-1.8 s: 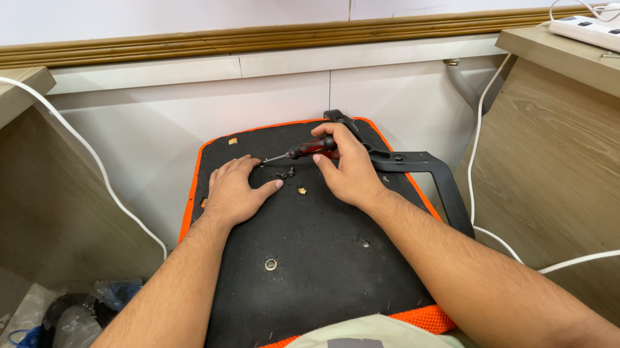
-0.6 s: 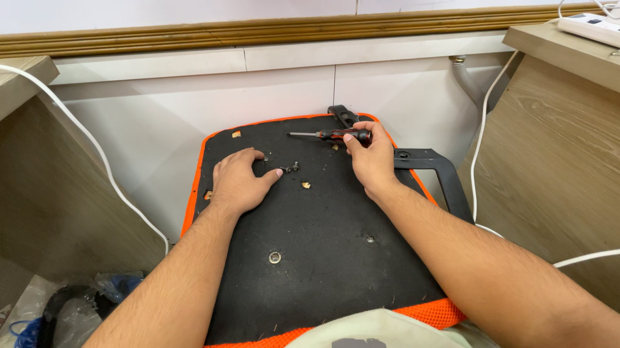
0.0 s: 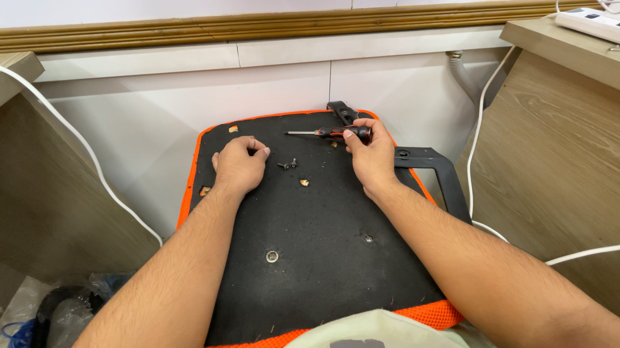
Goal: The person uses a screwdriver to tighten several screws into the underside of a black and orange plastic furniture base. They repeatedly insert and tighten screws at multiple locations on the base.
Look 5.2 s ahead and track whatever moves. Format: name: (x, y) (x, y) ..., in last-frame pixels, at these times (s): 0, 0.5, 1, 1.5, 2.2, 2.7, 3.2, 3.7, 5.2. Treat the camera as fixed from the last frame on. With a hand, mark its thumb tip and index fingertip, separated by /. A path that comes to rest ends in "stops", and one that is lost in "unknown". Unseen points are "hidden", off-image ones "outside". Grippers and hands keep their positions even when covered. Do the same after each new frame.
red and black screwdriver: (330, 132) (328, 139) (320, 143) stops
left hand: (266, 152)/(265, 157) (256, 147)/(252, 156) (252, 156)/(250, 156) (258, 158)/(255, 150) (260, 157)/(260, 149) (262, 153)/(271, 151) (261, 157)/(264, 143) (266, 165)/(258, 139) (268, 166)/(258, 141)
right hand: (346, 133)/(353, 124) (351, 127)/(353, 126) (338, 133)/(341, 130) (338, 134)/(341, 129) (334, 136)/(338, 133) (336, 135)/(339, 131) (342, 130)/(342, 126) (329, 134)/(338, 116) (334, 137)/(346, 123)

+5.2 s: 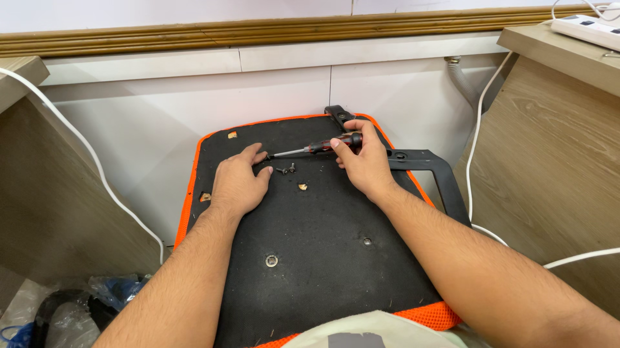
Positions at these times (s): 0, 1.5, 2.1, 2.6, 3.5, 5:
left hand: (267, 170)/(257, 145) (267, 170)/(260, 148) (269, 171)/(261, 150) (270, 169)/(263, 149) (271, 168)/(263, 147) (276, 171)/(269, 152)

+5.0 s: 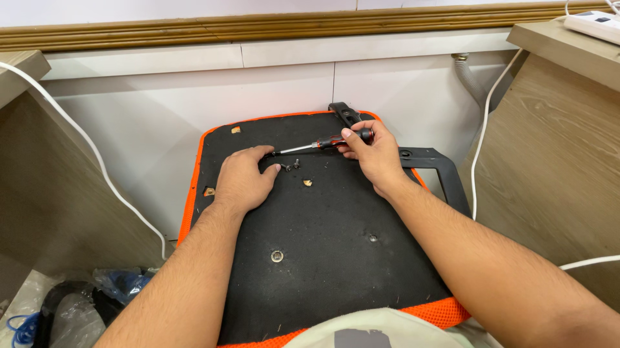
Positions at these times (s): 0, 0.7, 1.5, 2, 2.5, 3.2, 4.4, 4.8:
small dark screw: (286, 166) (286, 166) (288, 158) (288, 158) (288, 159) (297, 159) stops
left hand: (277, 167)/(270, 149) (282, 171)/(274, 151) (291, 171)/(277, 152) stops
right hand: (346, 131)/(352, 129) (349, 133)/(353, 131) (358, 136)/(362, 135) (353, 143)/(362, 132) (333, 148)/(345, 139) (334, 150)/(348, 143) (332, 157)/(347, 127) (336, 152)/(352, 125)

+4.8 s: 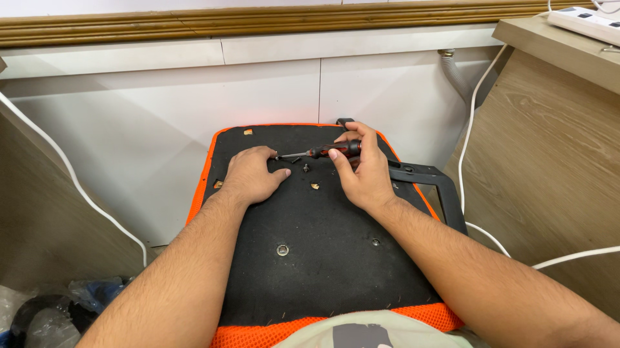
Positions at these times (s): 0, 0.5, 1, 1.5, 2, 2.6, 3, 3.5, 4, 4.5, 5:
red and black screwdriver: (323, 152) (323, 152) (320, 152) (319, 152) (319, 152) (316, 150) (312, 146) (315, 146) (309, 140) (299, 133) (295, 128)
small dark screw: (277, 157) (277, 157) (277, 157) (277, 155) (276, 155) (274, 155) (270, 152) (272, 151) (269, 152) stops
right hand: (334, 152)/(349, 125) (333, 155)/(348, 126) (330, 156)/(343, 125) (328, 157)/(341, 126) (327, 155)/(338, 128) (324, 154)/(334, 125) (319, 150)/(327, 119) (323, 149)/(333, 121) (316, 140)/(334, 105) (303, 126)/(321, 95) (300, 119)/(305, 108)

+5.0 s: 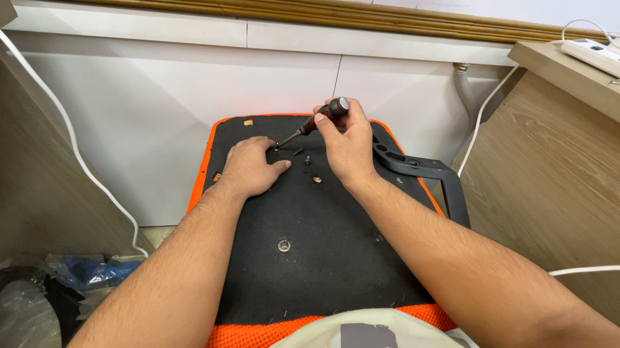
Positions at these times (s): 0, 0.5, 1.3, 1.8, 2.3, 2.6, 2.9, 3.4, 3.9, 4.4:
red and black screwdriver: (313, 124) (341, 135) (343, 148) (351, 150) (350, 150) (349, 151) (347, 150) (347, 152) (346, 151) (361, 127)
small dark screw: (276, 147) (278, 148) (290, 160) (294, 161) (294, 161) (294, 162) (293, 161) (293, 161) (292, 161) (285, 159)
left hand: (287, 165)/(272, 148) (287, 164)/(274, 144) (284, 160)/(285, 154) stops
right hand: (320, 115)/(325, 105) (370, 125)/(368, 124) (373, 136)/(370, 136) (381, 137)/(377, 141) (380, 138)/(376, 142) (380, 138)/(376, 141) (373, 134)/(374, 140) (371, 136)/(374, 140) (372, 131)/(376, 134) (382, 132)/(383, 136)

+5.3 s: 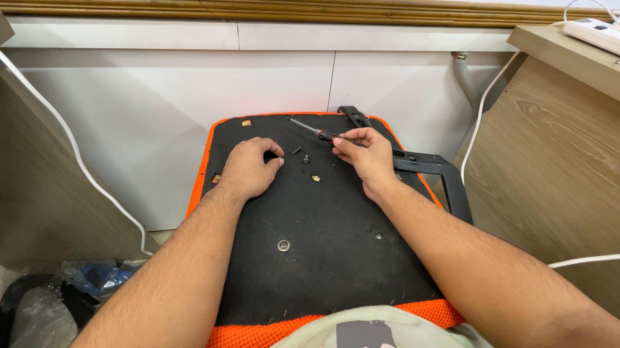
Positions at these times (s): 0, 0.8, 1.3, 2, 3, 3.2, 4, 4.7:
red and black screwdriver: (326, 135) (318, 134) (323, 130) (353, 131) (334, 136) (333, 138) (368, 126) (372, 129)
small dark screw: (306, 159) (306, 159) (306, 159) (306, 159) (306, 159) (306, 159) (306, 159) (345, 142)
left hand: (281, 162)/(280, 157) (273, 158)/(271, 154) (267, 161)/(266, 155) (297, 172)/(297, 155) (279, 150)/(275, 148) (256, 134)/(255, 129) (280, 152)/(280, 144) (330, 147)/(331, 142)
right hand: (337, 140)/(343, 136) (332, 132)/(336, 132) (332, 133)/(342, 127) (372, 124)/(382, 125) (333, 137)/(358, 110) (333, 138)/(356, 111) (364, 120)/(386, 99) (365, 124)/(377, 115)

